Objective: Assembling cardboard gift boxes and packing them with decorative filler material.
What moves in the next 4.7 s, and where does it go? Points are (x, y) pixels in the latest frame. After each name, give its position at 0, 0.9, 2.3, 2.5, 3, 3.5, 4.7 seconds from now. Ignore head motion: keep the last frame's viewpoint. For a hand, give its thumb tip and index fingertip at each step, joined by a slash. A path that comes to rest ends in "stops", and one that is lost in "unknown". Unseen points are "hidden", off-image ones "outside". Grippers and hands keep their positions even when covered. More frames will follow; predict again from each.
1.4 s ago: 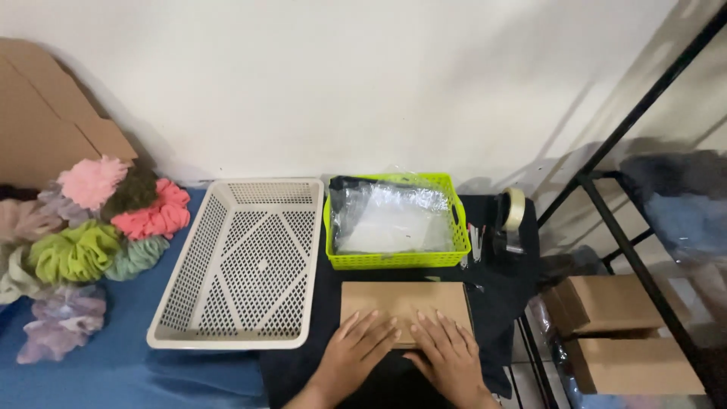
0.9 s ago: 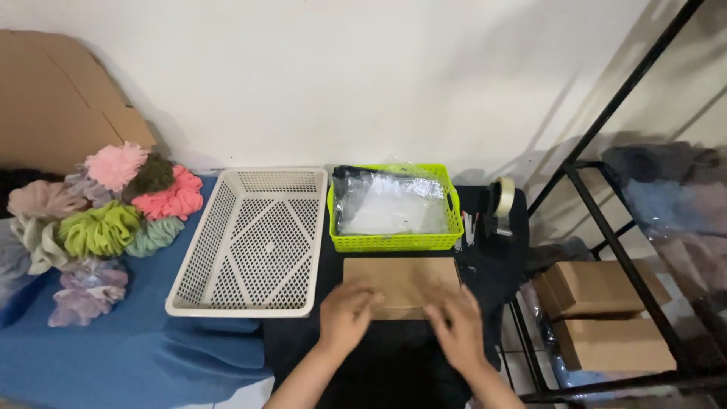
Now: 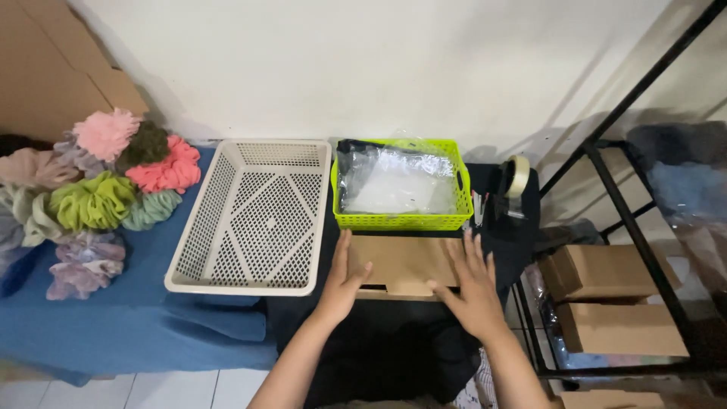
left hand: (369, 264)/(347, 231) (386, 285)/(370, 237) (394, 302)/(401, 244) (393, 302)/(403, 247) (392, 302)/(406, 250) (392, 304)/(398, 244) (415, 305)/(424, 258)
right hand: (433, 281)/(446, 241) (412, 295)/(417, 274) (421, 273)/(436, 241) (420, 278)/(432, 242) (409, 313)/(412, 255) (410, 302)/(418, 265) (451, 271)/(460, 238)

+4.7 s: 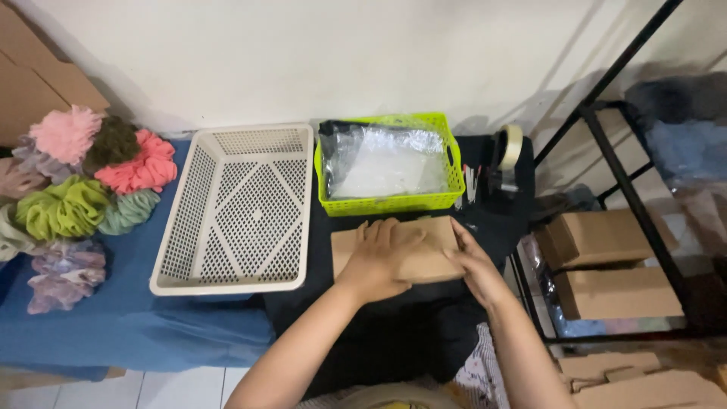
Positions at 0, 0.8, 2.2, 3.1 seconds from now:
brown cardboard box: (398, 251) (426, 341) (435, 288) (464, 275)
left hand: (408, 290)/(416, 241) (424, 368)/(417, 313) (373, 317)/(339, 251) (448, 339)/(371, 275)
right hand: (444, 253)/(452, 217) (455, 333)/(450, 305) (497, 300)/(505, 261) (463, 303)/(472, 279)

